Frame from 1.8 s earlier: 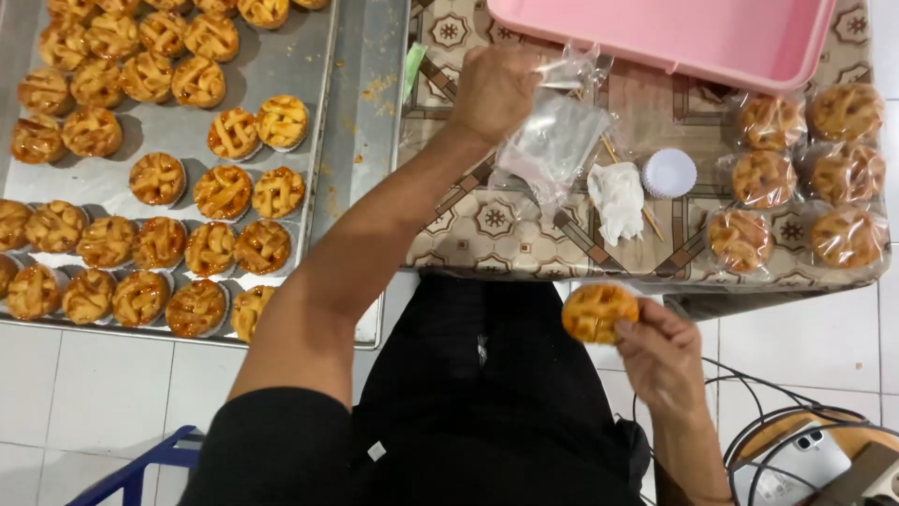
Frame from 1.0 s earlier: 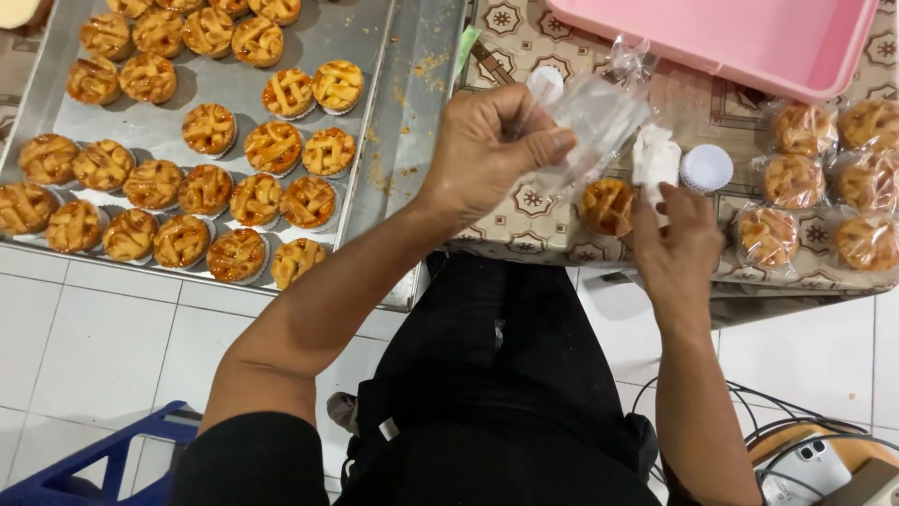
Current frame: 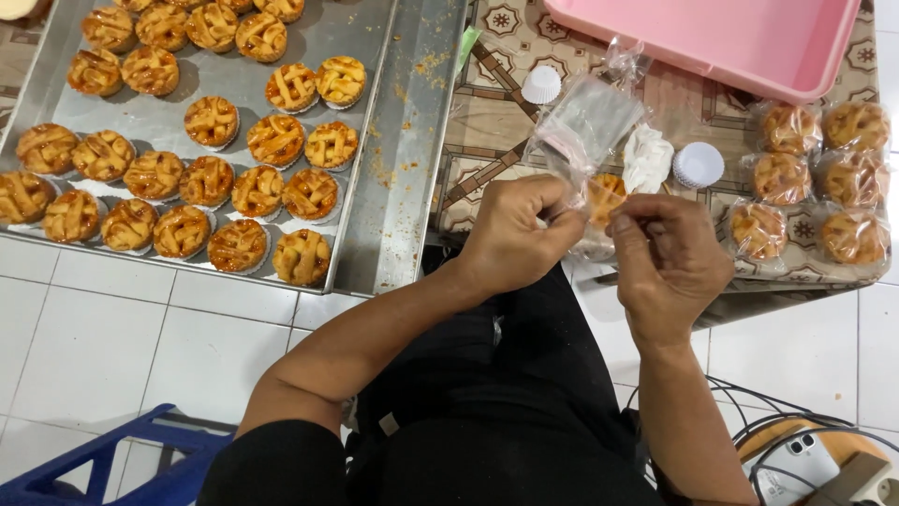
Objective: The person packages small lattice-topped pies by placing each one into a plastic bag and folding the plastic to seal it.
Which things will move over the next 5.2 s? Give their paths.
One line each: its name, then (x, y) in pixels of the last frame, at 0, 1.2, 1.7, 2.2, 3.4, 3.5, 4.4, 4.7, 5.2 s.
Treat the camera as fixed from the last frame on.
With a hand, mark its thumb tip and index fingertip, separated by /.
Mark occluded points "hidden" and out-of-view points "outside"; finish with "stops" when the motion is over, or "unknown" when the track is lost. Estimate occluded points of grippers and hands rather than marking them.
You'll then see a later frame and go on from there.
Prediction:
small lattice-topped pie in paper liner: (604, 200) (604, 200) (604, 200) (604, 200) (604, 198) (602, 198) (607, 205) (658, 227) (604, 249)
small clear plastic bag: (593, 225) (527, 252) (530, 234) (527, 244) (522, 223) (520, 222) (522, 222) (538, 205) (570, 196)
left hand: (581, 212)/(556, 235) (536, 204)/(525, 185) (516, 193)/(550, 187) (535, 199)/(537, 217) (510, 197)/(506, 211) (509, 198)/(503, 212) (512, 195)/(510, 200) (536, 177)/(527, 204) (569, 158)/(563, 186)
right hand: (631, 210)/(635, 210) (520, 254)/(504, 229) (512, 271)/(510, 215) (524, 271)/(508, 228) (599, 199)/(632, 207) (597, 199)/(627, 202) (613, 209)/(622, 192) (663, 258)/(715, 211) (604, 272)/(646, 247)

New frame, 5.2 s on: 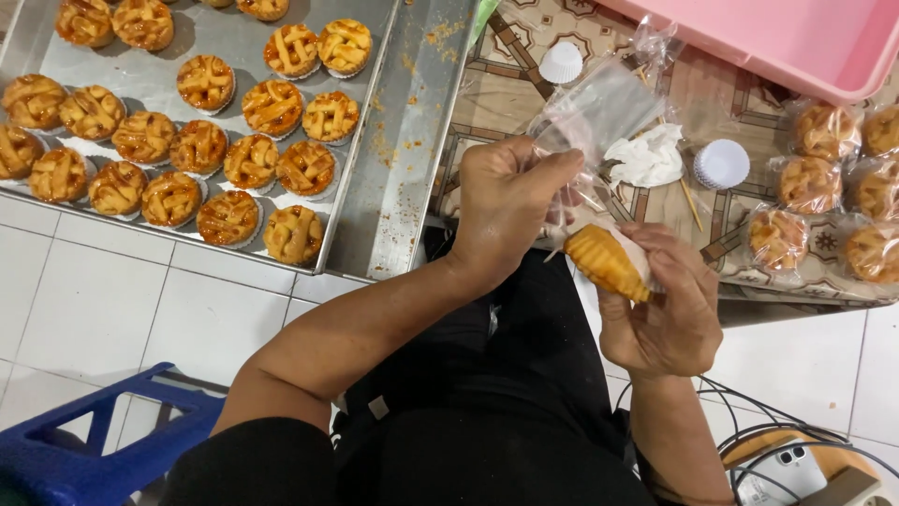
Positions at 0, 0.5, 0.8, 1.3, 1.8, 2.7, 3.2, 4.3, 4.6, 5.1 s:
small lattice-topped pie in paper liner: (610, 261) (658, 248) (620, 275) (629, 268) (652, 247) (658, 283) (694, 260) (611, 266) (584, 262) (608, 242)
small clear plastic bag: (579, 197) (549, 186) (575, 210) (595, 205) (649, 157) (679, 180) (704, 205) (601, 284) (552, 285) (586, 277)
left hand: (581, 155)/(572, 186) (554, 156)/(552, 143) (573, 154)/(547, 208) (594, 160)/(562, 219) (648, 243)/(651, 207) (588, 275)/(650, 189) (621, 264)/(635, 201) (608, 267)/(621, 245) (576, 266)/(588, 222) (590, 239)/(609, 190)
right hand: (607, 282)/(656, 260) (658, 276)/(699, 224) (623, 300)/(655, 271) (631, 288)/(675, 268) (651, 269)/(710, 262) (651, 312)/(710, 301) (672, 268)/(757, 292) (614, 281)/(618, 243) (633, 247)/(595, 216) (650, 273)/(672, 240)

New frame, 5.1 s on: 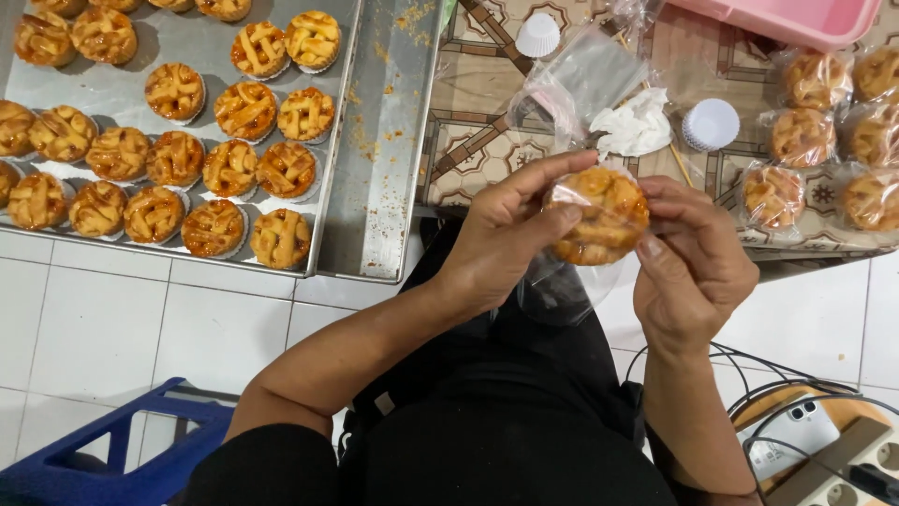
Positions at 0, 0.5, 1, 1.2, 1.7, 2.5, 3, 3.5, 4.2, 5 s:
small lattice-topped pie in paper liner: (597, 215) (594, 223) (604, 252) (603, 255) (609, 273) (611, 280) (600, 280) (582, 298) (568, 304) (554, 319)
small clear plastic bag: (579, 253) (579, 262) (587, 282) (587, 285) (595, 305) (592, 331) (579, 325) (560, 339) (543, 339) (527, 349)
left hand: (580, 213)/(595, 161) (575, 215)/(557, 200) (558, 246)/(556, 221) (555, 254)/(545, 235) (550, 261)/(551, 267) (565, 272)/(567, 231) (558, 264)/(560, 258) (542, 273)/(548, 269) (534, 270)/(543, 275) (533, 279)/(536, 290)
right hand: (644, 243)/(663, 206) (648, 241)/(661, 223) (669, 275)/(674, 268) (657, 289)/(675, 255) (681, 288)/(685, 280) (681, 256)/(686, 261) (677, 264)/(674, 270) (652, 276)/(656, 278) (638, 295)/(639, 293) (615, 313)/(619, 316)

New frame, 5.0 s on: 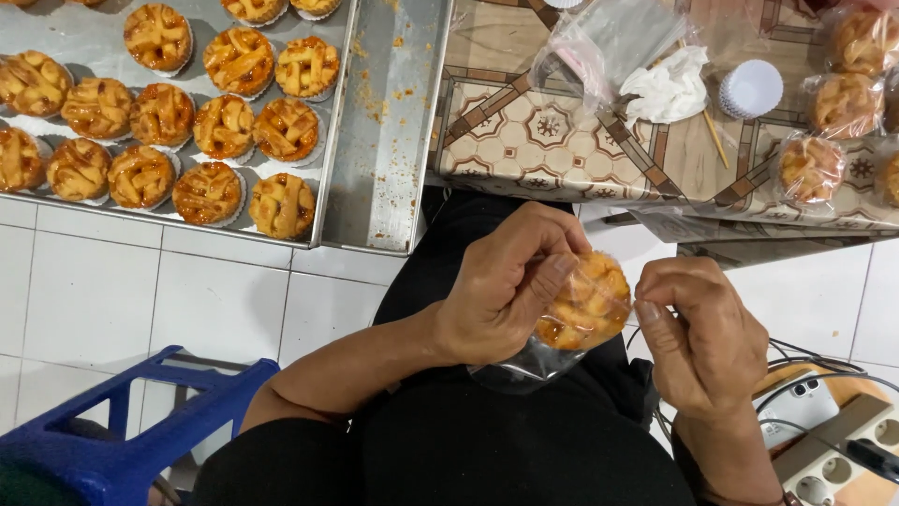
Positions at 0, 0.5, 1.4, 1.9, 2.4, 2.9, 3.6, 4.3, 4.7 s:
small lattice-topped pie in paper liner: (583, 299) (614, 255) (563, 250) (564, 239) (553, 237) (540, 227) (538, 220) (551, 225) (549, 228)
small clear plastic bag: (552, 330) (584, 269) (574, 217) (569, 204) (554, 178) (541, 186) (535, 181) (558, 201) (557, 201)
left hand: (567, 257)/(566, 268) (528, 207)/(541, 166) (572, 316)/(590, 195) (577, 268)/(590, 188) (577, 272)/(578, 156) (561, 239)/(561, 157) (517, 203)/(552, 159) (528, 206)/(551, 161) (563, 269)/(547, 154)
right hand: (646, 293)/(650, 296) (636, 284)/(670, 220) (585, 290)/(620, 253) (585, 291)/(610, 249) (578, 298)/(592, 267) (562, 292)/(569, 217) (557, 259)/(556, 203) (575, 261)/(597, 246) (611, 248)/(604, 260)

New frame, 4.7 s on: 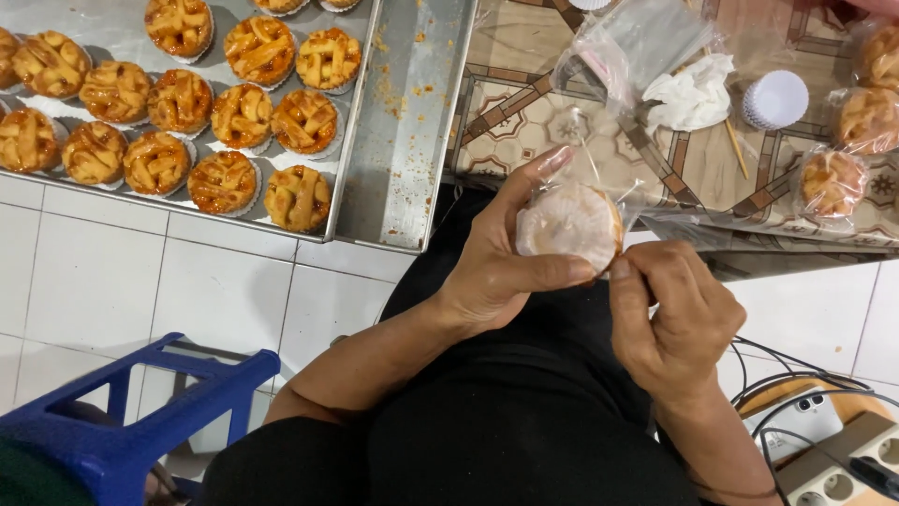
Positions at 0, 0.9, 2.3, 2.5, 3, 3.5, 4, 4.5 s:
small lattice-topped pie in paper liner: (569, 231) (600, 245) (587, 288) (586, 290) (589, 295) (589, 304) (580, 314) (584, 308)
small clear plastic bag: (579, 204) (618, 234) (582, 315) (576, 315) (583, 318) (587, 325) stops
left hand: (584, 273)/(569, 156) (608, 268)/(603, 187) (583, 275)/(599, 259) (586, 280)/(602, 271) (585, 289)/(578, 289) (586, 281)/(574, 289) (580, 286)/(565, 292) (576, 289)/(563, 292)
right hand: (631, 254)/(624, 265) (642, 273)/(631, 282) (610, 278)/(609, 277) (605, 285)/(603, 280) (612, 283)/(609, 290) (613, 281)/(611, 294) (600, 303)/(605, 308) (606, 297)/(607, 304)

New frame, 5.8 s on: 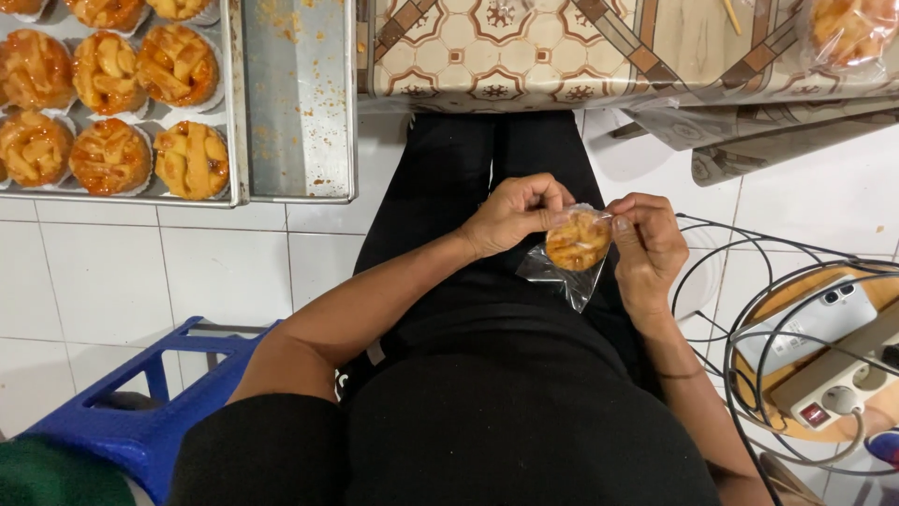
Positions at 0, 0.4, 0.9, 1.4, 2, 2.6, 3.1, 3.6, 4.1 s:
small lattice-topped pie in paper liner: (577, 239) (602, 228) (588, 233) (618, 174) (618, 160) (610, 170) (587, 170) (598, 187) (608, 178)
small clear plastic bag: (567, 259) (583, 250) (605, 212) (617, 128) (612, 106) (595, 128) (578, 109) (586, 119) (604, 120)
left hand: (571, 216)/(557, 217) (591, 216)/(584, 222) (578, 148)/(631, 178) (569, 145)/(636, 57) (573, 138)/(633, 50) (602, 179)/(630, 71) (598, 161)/(608, 57) (578, 150)/(629, 101) (628, 186)/(639, 86)
right hand: (619, 212)/(615, 224) (592, 246)/(623, 197) (583, 269)/(614, 244) (627, 299)/(644, 258) (614, 268)/(655, 189) (611, 259)/(670, 185) (601, 282)/(614, 213) (595, 285)/(640, 189) (596, 286)/(657, 213)

